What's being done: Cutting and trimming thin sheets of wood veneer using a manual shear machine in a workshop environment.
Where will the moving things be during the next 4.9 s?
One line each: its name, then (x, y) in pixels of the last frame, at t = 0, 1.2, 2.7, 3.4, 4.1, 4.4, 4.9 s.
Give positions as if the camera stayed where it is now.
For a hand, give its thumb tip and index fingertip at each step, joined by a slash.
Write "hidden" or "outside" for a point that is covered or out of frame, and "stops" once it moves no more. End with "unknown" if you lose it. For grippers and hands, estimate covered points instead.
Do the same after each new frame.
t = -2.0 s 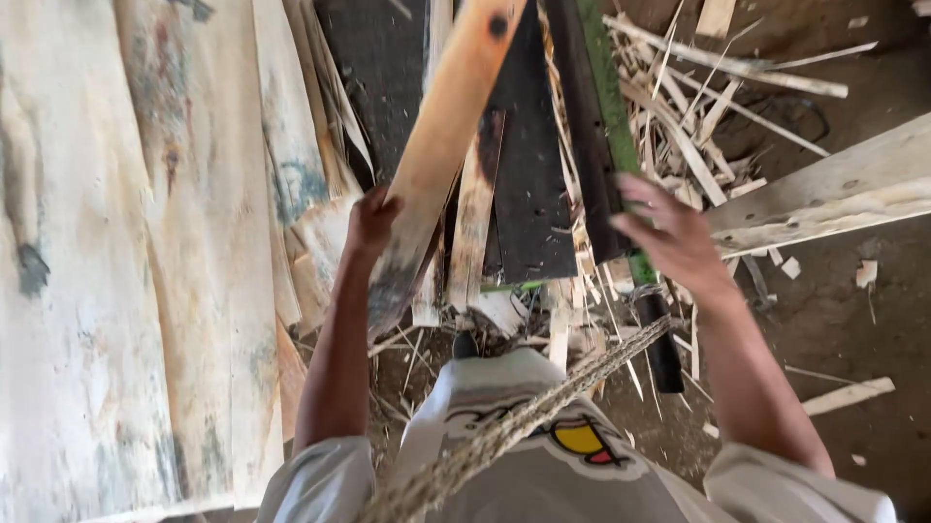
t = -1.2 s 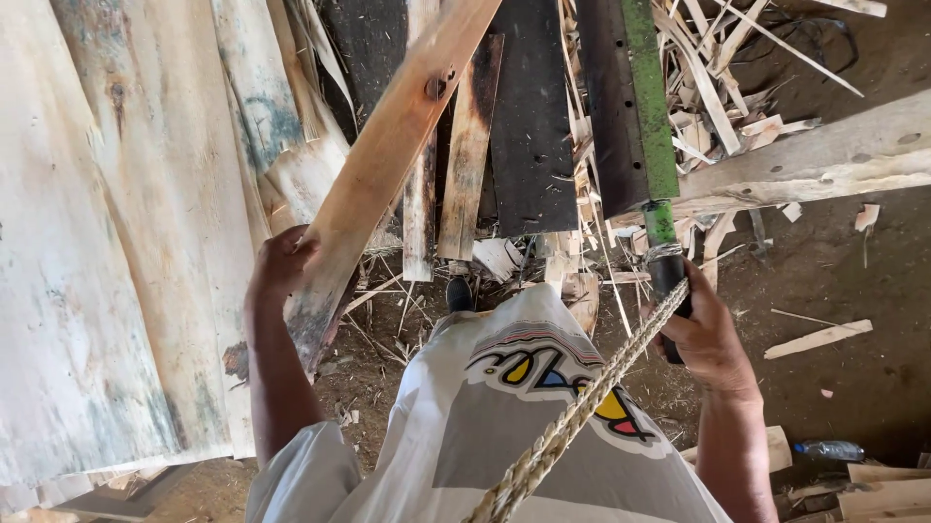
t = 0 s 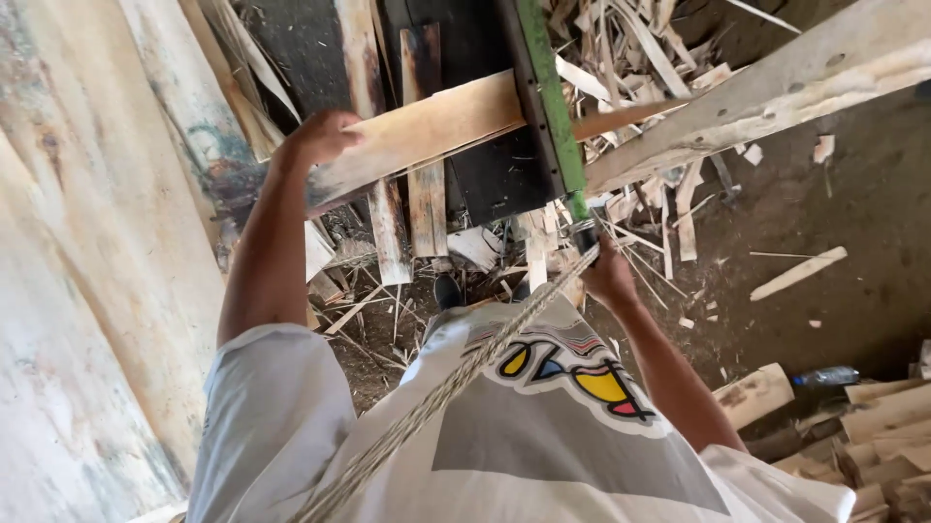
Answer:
light tan veneer strip: (422, 134) (409, 130) (468, 153) (460, 150) (438, 103) (441, 95) (423, 134)
green shear blade lever with black handle: (547, 102) (570, 105) (560, 103) (561, 103) (563, 107) (569, 100) (555, 110)
left hand: (360, 140)/(358, 128) (366, 140)/(374, 148) (455, 167)/(464, 171) (474, 235)/(461, 208) (373, 114)/(374, 112) (369, 111)/(372, 110) (362, 159)/(373, 159)
right hand: (583, 251)/(593, 233) (606, 244)/(605, 223) (596, 259)/(592, 235) (590, 257)/(592, 237) (606, 253)/(597, 235) (638, 276)/(637, 207) (604, 256)/(594, 241)

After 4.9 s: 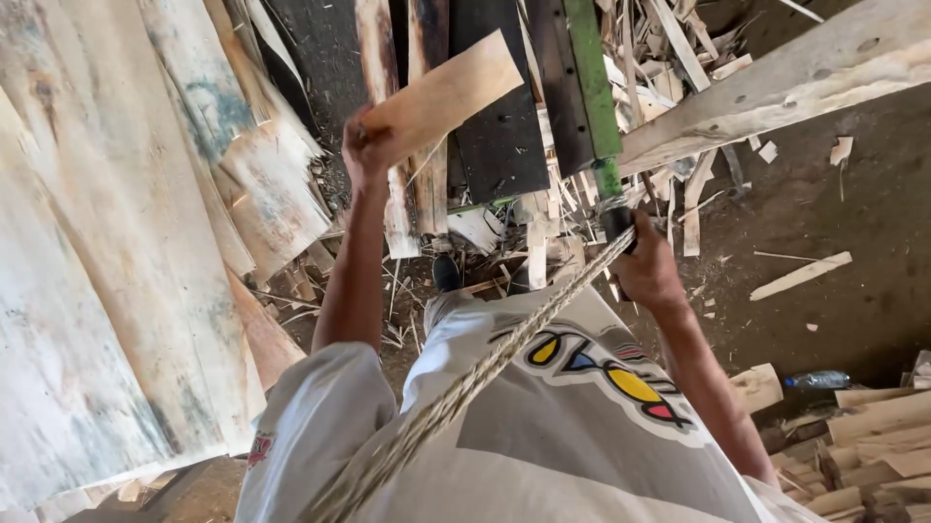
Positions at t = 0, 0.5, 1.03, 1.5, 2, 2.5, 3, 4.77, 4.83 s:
light tan veneer strip: (441, 99) (507, 115) (513, 84) (513, 91) (503, 87) (435, 79) (441, 91) (482, 103) (478, 111)
green shear blade lever with black handle: (585, 84) (609, 104) (584, 106) (596, 106) (570, 107) (568, 99) (579, 88) (562, 104) (547, 109)
left hand: (375, 119)/(386, 120) (485, 178)/(486, 168) (503, 113)/(495, 110) (503, 111)/(497, 111) (496, 120)/(495, 111) (445, 112)/(434, 110) (403, 94)/(442, 46) (472, 132)/(452, 84) (472, 135)/(451, 84)
right hand: (616, 240)/(608, 225) (612, 238)/(619, 206) (613, 248)/(623, 195) (608, 241)/(631, 189) (591, 248)/(599, 207) (597, 249)/(600, 207) (596, 240)/(611, 198) (601, 239)/(604, 221) (586, 244)/(591, 228)

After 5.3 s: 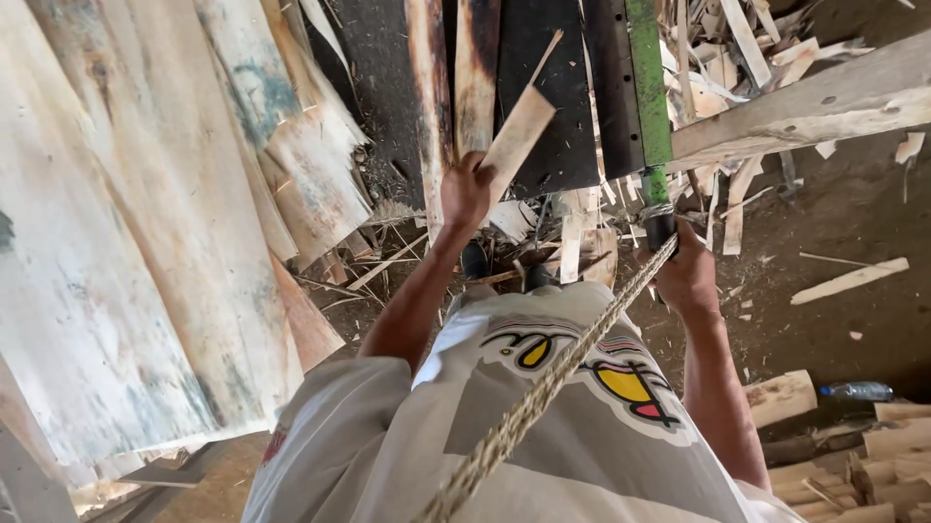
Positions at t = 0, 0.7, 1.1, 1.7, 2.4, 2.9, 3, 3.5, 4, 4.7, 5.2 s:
light tan veneer strip: (512, 145) (406, 206) (364, 244) (385, 197) (348, 180) (196, 354) (181, 396) (152, 521) outside outside outside
green shear blade lever with black handle: (643, 87) (635, 13) (635, 13) (635, 13) (635, 13) hidden hidden hidden hidden hidden hidden
long narrow veneer strip with brown streaks: (431, 94) (431, 94) outside (322, 86) (324, 107) (121, 292) (96, 350) (29, 511) outside outside outside
left hand: (488, 165)/(483, 155) (412, 229)/(400, 218) (375, 275)/(357, 258) (378, 222)/(382, 210) (376, 221)/(366, 216) (245, 370)/(238, 357) (228, 408)/(221, 395) outside/(169, 516) outside outside outside
right hand: (636, 251)/(650, 236) (526, 237)/(520, 222) (447, 193)/(451, 191) (395, 271)/(401, 258) (411, 291)/(413, 283) (329, 389)/(309, 366) (311, 416)/(288, 394) (242, 509)/(222, 496) outside outside outside

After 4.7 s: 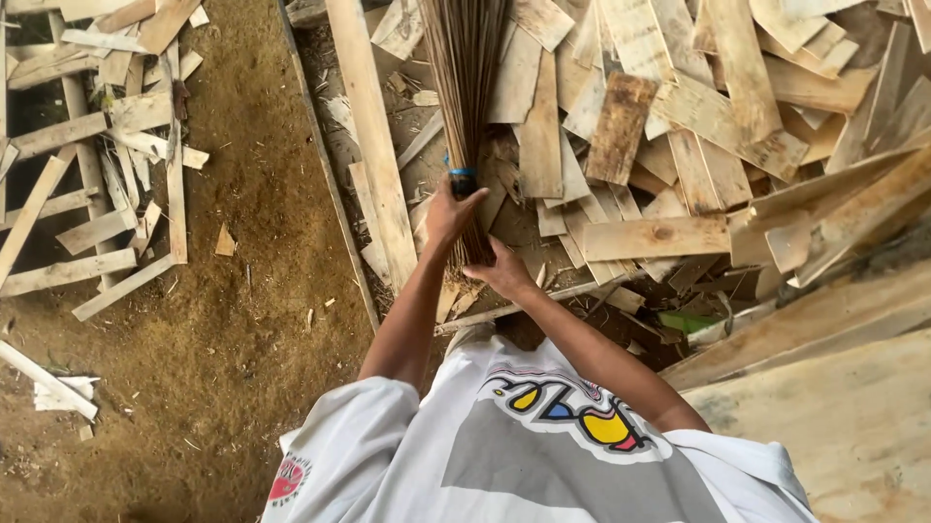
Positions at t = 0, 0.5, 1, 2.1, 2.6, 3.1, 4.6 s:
long narrow veneer strip with brown streaks: (371, 123) (371, 123) (509, 144) (693, 195) hidden hidden hidden
stick broom with blue band: (465, 102) (413, 129) outside stops
left hand: (480, 190)/(455, 177) (443, 216)/(424, 200) (506, 224)/(467, 188) (721, 380)/(751, 352) (703, 350)/(745, 305) (728, 364)/(763, 319) outside
right hand: (464, 270)/(487, 232) (471, 323)/(468, 259) (523, 285)/(533, 250) (783, 466)/(791, 450) outside outside outside

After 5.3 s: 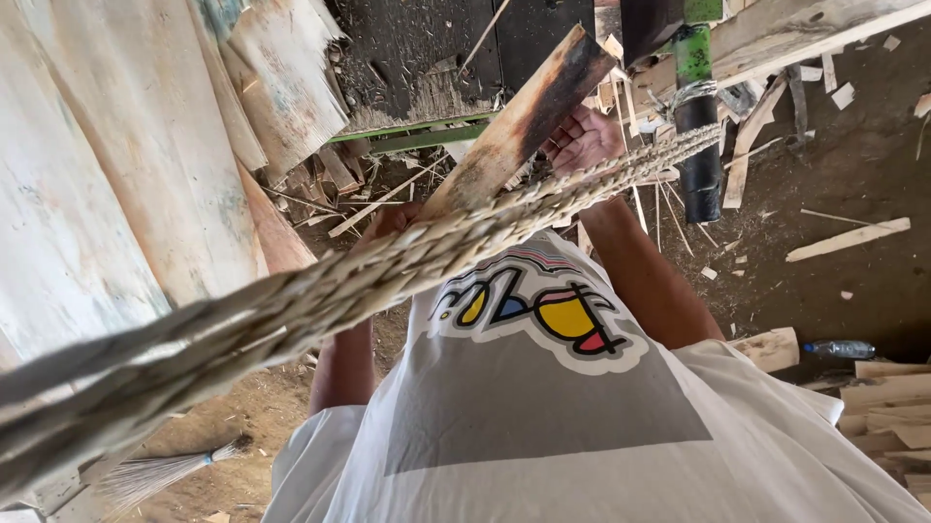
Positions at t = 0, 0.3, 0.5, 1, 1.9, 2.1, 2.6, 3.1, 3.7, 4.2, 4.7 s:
green shear blade lever with black handle: (684, 17) (684, 17) (684, 17) (684, 17) (615, 28) (614, 18) outside hidden hidden hidden hidden
short veneer strip with dark scorched end: (516, 128) (516, 131) (529, 127) (506, 136) (506, 55) (490, 64) (451, 112) (191, 295) hidden hidden hidden
wide whitish veneer sheet with dark knot: (58, 232) (58, 232) (58, 232) (58, 232) (58, 232) (58, 232) (58, 232) (58, 232) (58, 232) (58, 232) outside
wide tan veneer sheet with split edge: (153, 145) (153, 145) (153, 145) (153, 145) (153, 145) (153, 145) (153, 145) (153, 145) (153, 145) (153, 145) outside
left hand: (433, 249)/(431, 224) (430, 240)/(427, 225) (427, 233)/(424, 225) (425, 175)/(426, 174) (475, 66)/(470, 59) (457, 83)/(453, 76) (460, 159)/(449, 132) (300, 274)/(291, 254) (199, 309)/(128, 318) (199, 319)/(183, 314) (181, 325)/(193, 322)
right hand: (601, 106)/(559, 103) (586, 97)/(570, 112) (590, 96)/(572, 109) (689, 127)/(640, 104) (619, 222)/(638, 190) (611, 217)/(633, 185) (675, 146)/(657, 125) (524, 203)/(519, 200) (345, 254)/(344, 238) (289, 250)/(297, 227) (289, 236)/(294, 222)

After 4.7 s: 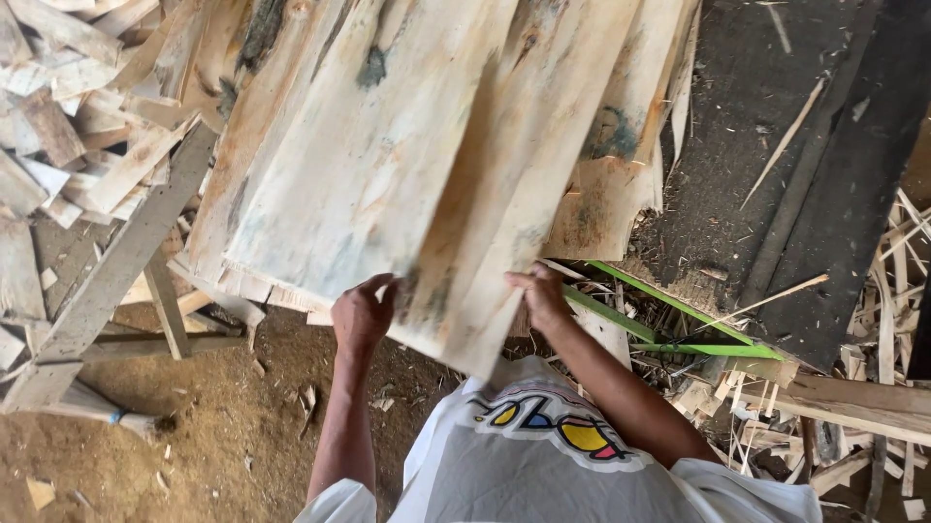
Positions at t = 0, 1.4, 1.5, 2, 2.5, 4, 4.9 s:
wide whitish veneer sheet with dark knot: (364, 145) (417, 159) (411, 152) (406, 159) (407, 158) (352, 212) (318, 257)
wide tan veneer sheet with split edge: (516, 167) (547, 186) (529, 181) (526, 188) (542, 175) (602, 223) (519, 263)
left hand: (389, 277)/(387, 281) (425, 344)/(418, 305) (419, 347)/(412, 307) (390, 337)/(388, 303) (409, 318)/(396, 284) (255, 299)/(203, 305) (369, 337)/(374, 354)
right hand: (508, 277)/(513, 270) (548, 231)/(554, 217) (516, 228)/(525, 213) (511, 226)/(515, 219) (564, 243)/(573, 235) (720, 335)/(753, 330) (432, 325)/(433, 272)

